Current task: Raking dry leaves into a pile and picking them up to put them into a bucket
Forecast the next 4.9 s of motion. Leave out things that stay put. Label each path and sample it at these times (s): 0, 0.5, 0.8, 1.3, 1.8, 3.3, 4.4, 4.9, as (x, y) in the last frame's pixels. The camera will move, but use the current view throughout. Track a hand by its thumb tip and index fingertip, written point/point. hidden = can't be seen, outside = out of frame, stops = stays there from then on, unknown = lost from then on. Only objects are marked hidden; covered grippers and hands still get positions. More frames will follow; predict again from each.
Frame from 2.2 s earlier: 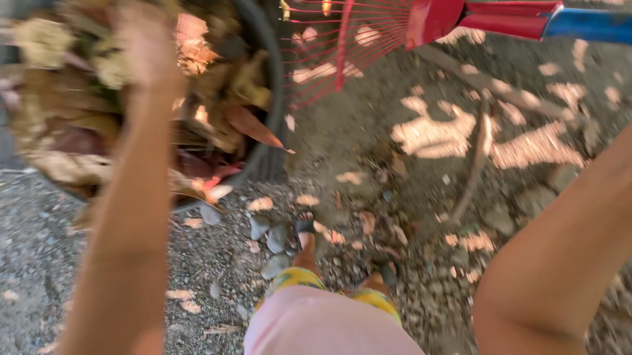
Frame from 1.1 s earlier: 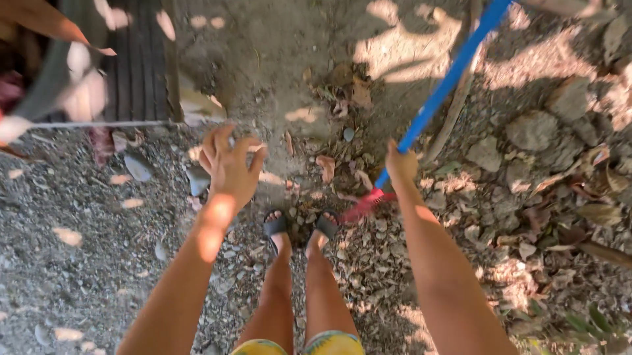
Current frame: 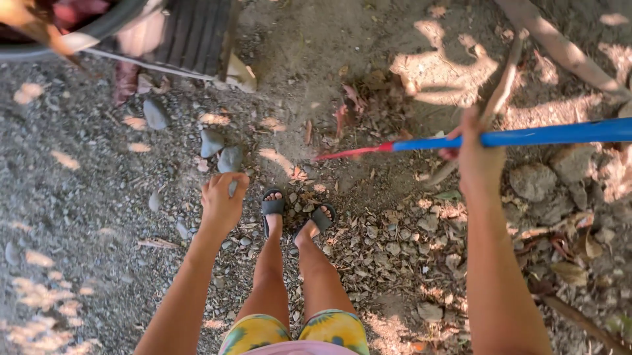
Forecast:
red rake with blue handle: (454, 142) (352, 121) (416, 76) (342, 108) (406, 137) (433, 57) (443, 69) (451, 71)
bunch of dry brown leaves: (367, 101) (367, 101) (367, 94) (376, 92) (376, 92) (376, 92) (397, 79) (395, 78)
left hand: (245, 180)/(246, 181) (212, 206)/(212, 209) (206, 219)/(209, 222) (200, 230)/(203, 231) (216, 228)/(218, 228) (378, 57)/(372, 60) (395, 71)/(393, 70) (388, 111)/(391, 98)
right hand: (467, 111)/(446, 137) (320, 116)/(331, 118) (426, 53)/(450, 55) (355, 89)/(360, 99) (406, 122)/(418, 128) (422, 54)/(423, 69) (471, 47)/(467, 64) (478, 46)/(472, 62)

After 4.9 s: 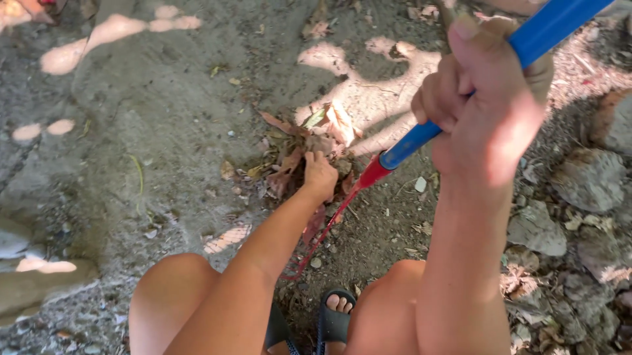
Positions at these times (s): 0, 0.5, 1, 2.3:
red rake with blue handle: (413, 142) (453, 165) (455, 163) (427, 146)
bunch of dry brown leaves: (306, 158) (337, 160) (313, 162) (321, 167)
left hand: (330, 199)/(325, 176) (449, 126)/(440, 129) (337, 167)/(342, 165) (339, 129)/(324, 102)
right hand: (464, 27)/(469, 90) (520, 69)/(527, 127) (535, 82)/(545, 128) (486, 33)/(486, 98)

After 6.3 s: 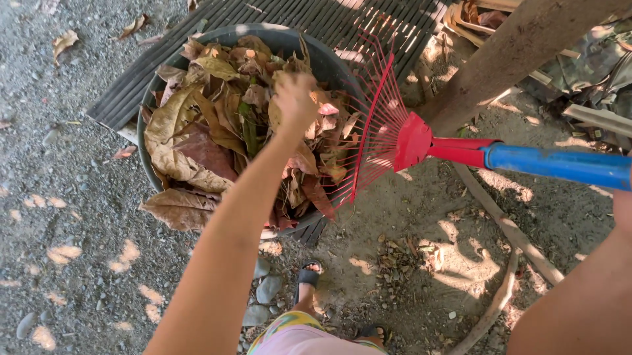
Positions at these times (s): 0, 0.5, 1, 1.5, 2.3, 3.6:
red rake with blue handle: hidden hidden (596, 249) (598, 262) (504, 281) (446, 263)
bunch of dry brown leaves: (316, 128) (317, 164) (317, 164) (317, 164) hidden hidden
left hand: (310, 107)/(314, 85) (338, 125)/(333, 111) (355, 115)/(349, 93) (419, 262)/(409, 253) (403, 337)/(395, 332) (385, 273)/(385, 261)

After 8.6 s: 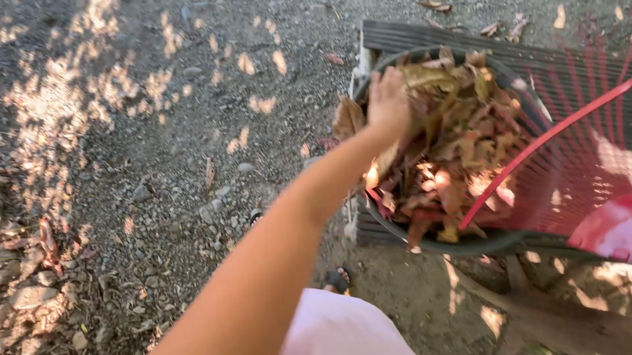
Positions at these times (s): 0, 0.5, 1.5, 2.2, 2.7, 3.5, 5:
red rake with blue handle: hidden (367, 18) outside outside outside outside outside
reddish-brown leaf: hidden (340, 146) (340, 146) (340, 146) outside (402, 28) (402, 28)
left hand: (398, 102)/(399, 79) (162, 83)/(161, 86) outside outside outside outside outside

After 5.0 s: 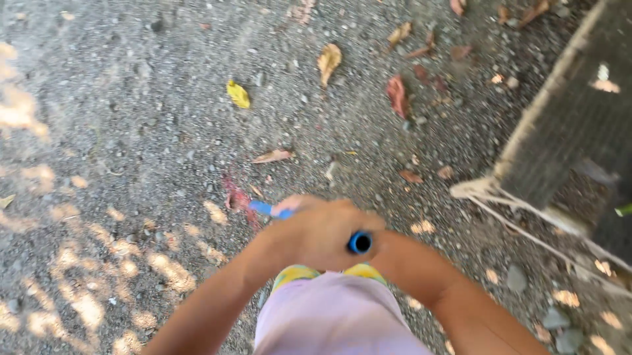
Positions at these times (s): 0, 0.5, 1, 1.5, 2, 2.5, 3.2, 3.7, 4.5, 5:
red rake with blue handle: (276, 211) (244, 187) (328, 109) (428, 22) (255, 2) outside outside outside outside outside
yellow leaf: (238, 95) (238, 95) (238, 95) (238, 95) (238, 95) outside outside outside outside outside
broad tan leaf: (329, 62) (329, 62) (329, 62) (329, 62) (329, 62) (329, 62) (402, 4) outside outside outside
narrow pale brown leaf: (273, 156) (273, 156) (257, 115) (339, 41) (385, 59) (385, 59) hidden hidden hidden hidden
left hand: (368, 252)/(367, 251) (295, 187)/(295, 173) (401, 75)/(405, 65) outside outside outside outside outside outside outside
right hand: (328, 191)/(324, 188) (303, 208)/(299, 207) (340, 112)/(336, 107) (440, 28)/(428, 37) (265, 16)/(265, 24) outside/(341, 3) outside outside outside outside

